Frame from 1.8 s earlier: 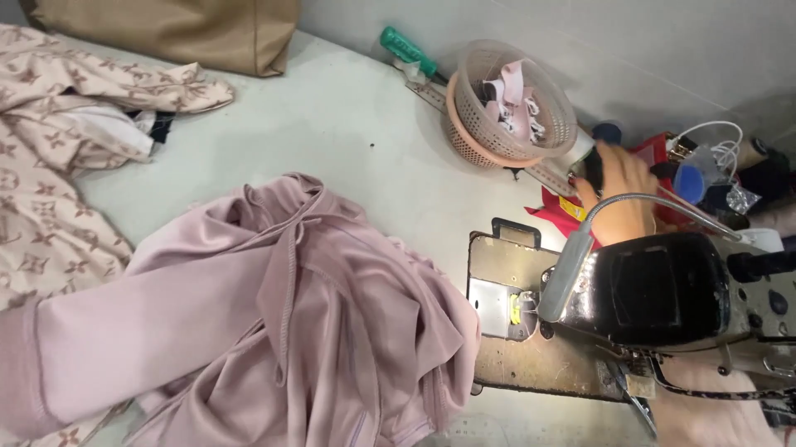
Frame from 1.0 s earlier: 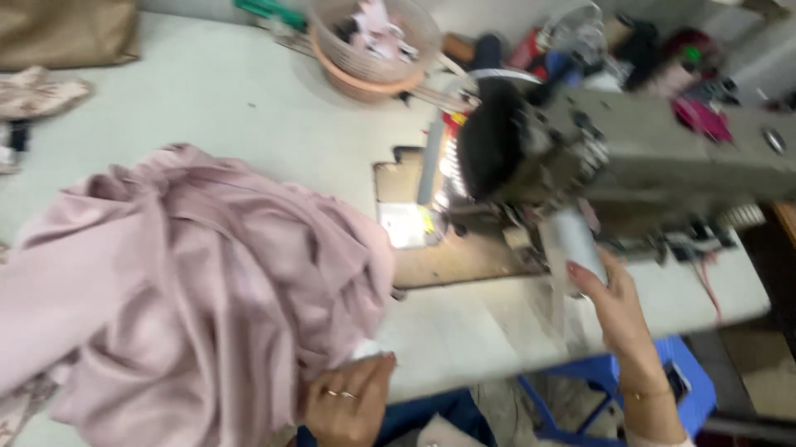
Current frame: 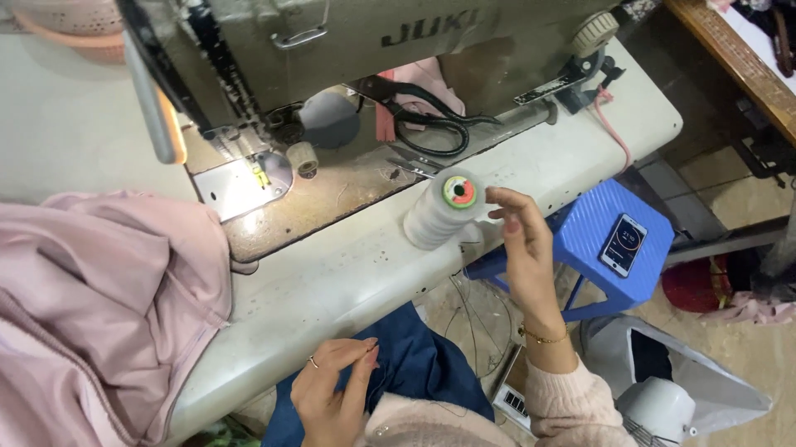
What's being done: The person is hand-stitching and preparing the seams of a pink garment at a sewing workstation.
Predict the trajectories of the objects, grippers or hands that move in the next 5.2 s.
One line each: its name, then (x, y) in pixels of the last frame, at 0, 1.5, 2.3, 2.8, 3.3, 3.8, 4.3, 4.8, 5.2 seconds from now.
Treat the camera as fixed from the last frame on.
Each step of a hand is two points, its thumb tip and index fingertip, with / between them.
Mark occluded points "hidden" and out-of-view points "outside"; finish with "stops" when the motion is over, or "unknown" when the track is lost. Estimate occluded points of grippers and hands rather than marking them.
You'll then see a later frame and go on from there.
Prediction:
hand sewing needle with thread: (372, 349) (394, 307) (329, 289) (380, 313) (307, 275) (298, 273) stops
left hand: (369, 350)/(372, 348) (401, 324)/(404, 285) (341, 299)/(345, 300) (379, 317)/(381, 318) (316, 286)/(324, 282) (306, 283)/(308, 272) stops
right hand: (503, 216)/(488, 191) (404, 304)/(403, 300) (435, 293)/(433, 290) (388, 329)/(381, 294) (349, 291)/(341, 288) (315, 272)/(303, 264) (317, 270)/(306, 264) (314, 273)/(305, 265) (306, 277)/(299, 273)

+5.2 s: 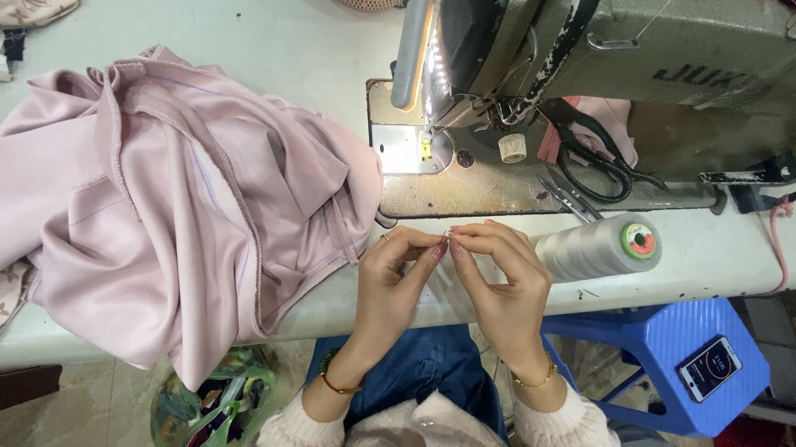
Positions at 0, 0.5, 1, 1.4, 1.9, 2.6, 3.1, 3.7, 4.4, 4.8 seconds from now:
hand sewing needle with thread: (445, 235) (444, 238) (444, 238) (445, 238) (445, 239) (449, 243) (494, 255) (793, 76) outside hidden
left hand: (444, 246)/(446, 241) (444, 248)/(444, 240) (445, 247)/(446, 241) (445, 249)/(447, 242) (443, 249)/(446, 242) (446, 251)/(451, 246) (479, 259)/(487, 255) outside outside (573, 237)/(639, 257)
right hand: (451, 244)/(450, 237) (451, 245)/(449, 241) (450, 245)/(449, 241) (450, 245)/(449, 241) (450, 243)/(448, 239) (454, 246)/(451, 236) (591, 244)/(575, 248) outside outside (646, 217)/(638, 236)

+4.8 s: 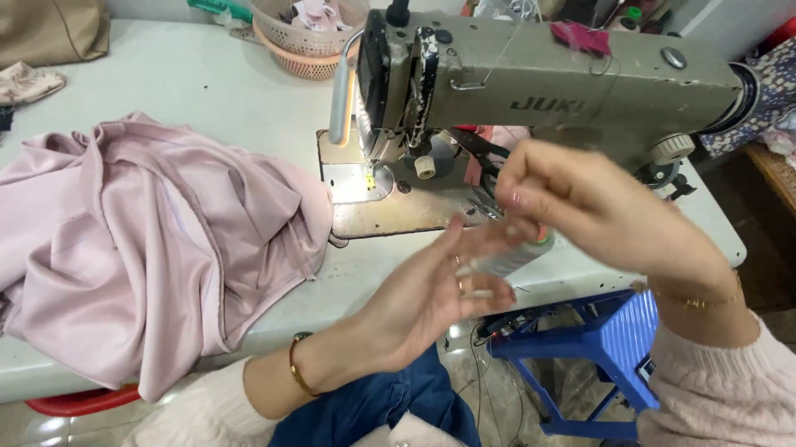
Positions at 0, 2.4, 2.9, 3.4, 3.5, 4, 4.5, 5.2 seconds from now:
light grey thread cone: (516, 252) (565, 261) (628, 228) (640, 212) stops
metal thread snips: (483, 202) (483, 202) (483, 202) (483, 202) (483, 202) (522, 213) (637, 281) (607, 278)
right hand: (510, 198)/(509, 213) (571, 291)/(575, 253) (668, 215)/(650, 204) (587, 226)/(589, 200) (542, 235)/(542, 217) (535, 225)/(529, 216) (630, 303)/(620, 266) (613, 266)/(596, 278)

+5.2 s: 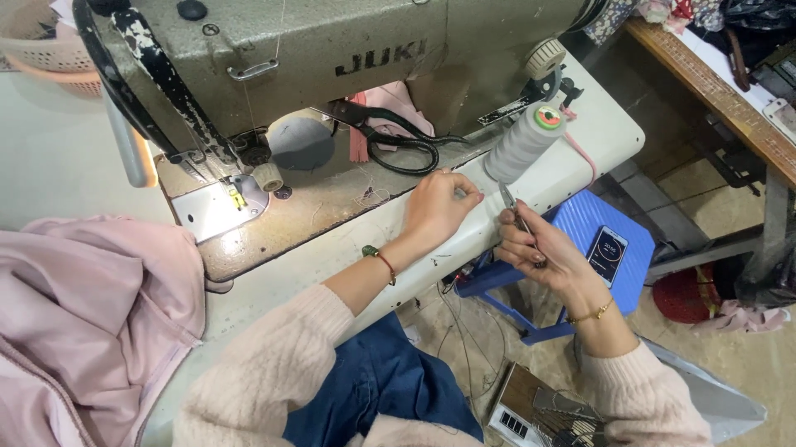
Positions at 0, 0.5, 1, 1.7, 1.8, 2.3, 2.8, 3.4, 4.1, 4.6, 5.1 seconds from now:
metal thread snips: (516, 214) (464, 188) (466, 207) stops
hand sewing needle with thread: hidden hidden (356, 200) (356, 200) (356, 200) (356, 200) (356, 200) (356, 200) (132, 316) outside (338, 404)
left hand: (475, 197)/(476, 198) (439, 209)/(443, 207) (388, 237)/(393, 237) (348, 267)/(353, 262) (349, 272)/(354, 267) (340, 280)/(345, 275) (340, 293)/(346, 290) (323, 279)/(326, 275) (287, 305)/(291, 317) outside outside
right hand: (519, 199)/(507, 217) (467, 200)/(472, 186) (467, 274)/(469, 283) (375, 271)/(371, 244) (368, 266)/(364, 247) (370, 265)/(368, 271) (355, 250)/(355, 254) (353, 257)/(370, 270) (378, 276)/(405, 282) unknown

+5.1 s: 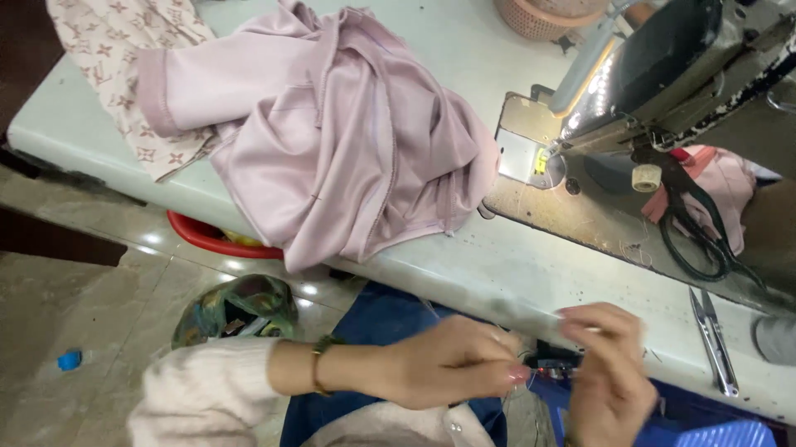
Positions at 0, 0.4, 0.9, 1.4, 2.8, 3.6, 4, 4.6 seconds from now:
pink garment: (342, 137) (342, 137) (355, 147) (323, 140) (344, 142) stops
hand sewing needle with thread: (527, 376) (512, 376) (504, 255) (497, 137) hidden hidden (467, 219) (458, 220)
left hand: (515, 364)/(469, 380) (507, 369)/(483, 390) (334, 38)/(313, 0) (464, 142)/(473, 171) (439, 215)/(464, 189) (448, 220)/(413, 230) (445, 217)/(425, 228) (450, 200)/(449, 225)
right hand: (572, 415)/(551, 390) (514, 331)/(498, 337) (744, 316)/(728, 327) (506, 176)/(503, 140) (463, 216)/(458, 219) (505, 203)/(479, 183) (485, 230)/(478, 222) (478, 229)/(469, 224)

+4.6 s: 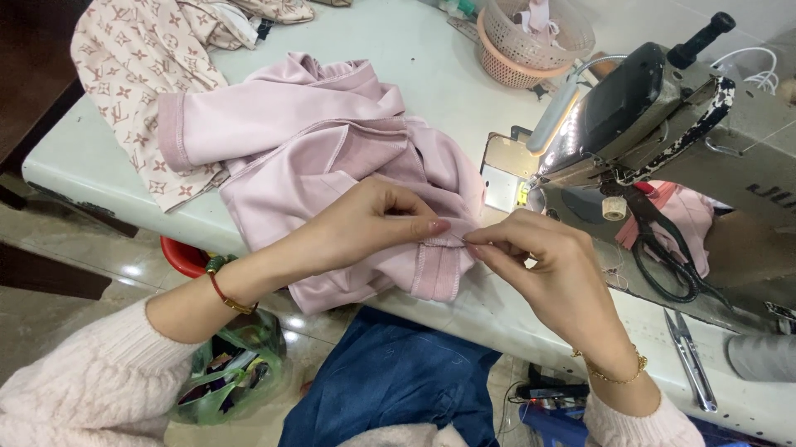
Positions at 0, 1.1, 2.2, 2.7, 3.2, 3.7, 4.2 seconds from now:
hand sewing needle with thread: (453, 245) (462, 243) (479, 270) hidden hidden hidden (491, 227)
left hand: (448, 224)/(447, 246) (448, 249)/(420, 261) (449, 265)/(456, 260) (460, 259)/(467, 254) (431, 241)/(419, 249) (422, 229)/(405, 243) (435, 235)/(448, 218)
right hand: (472, 250)/(464, 245) (469, 253)/(449, 243) (476, 269)/(464, 265) (505, 280)/(474, 262) (512, 233)/(520, 237) (524, 230)/(529, 234) (512, 228)/(525, 233)

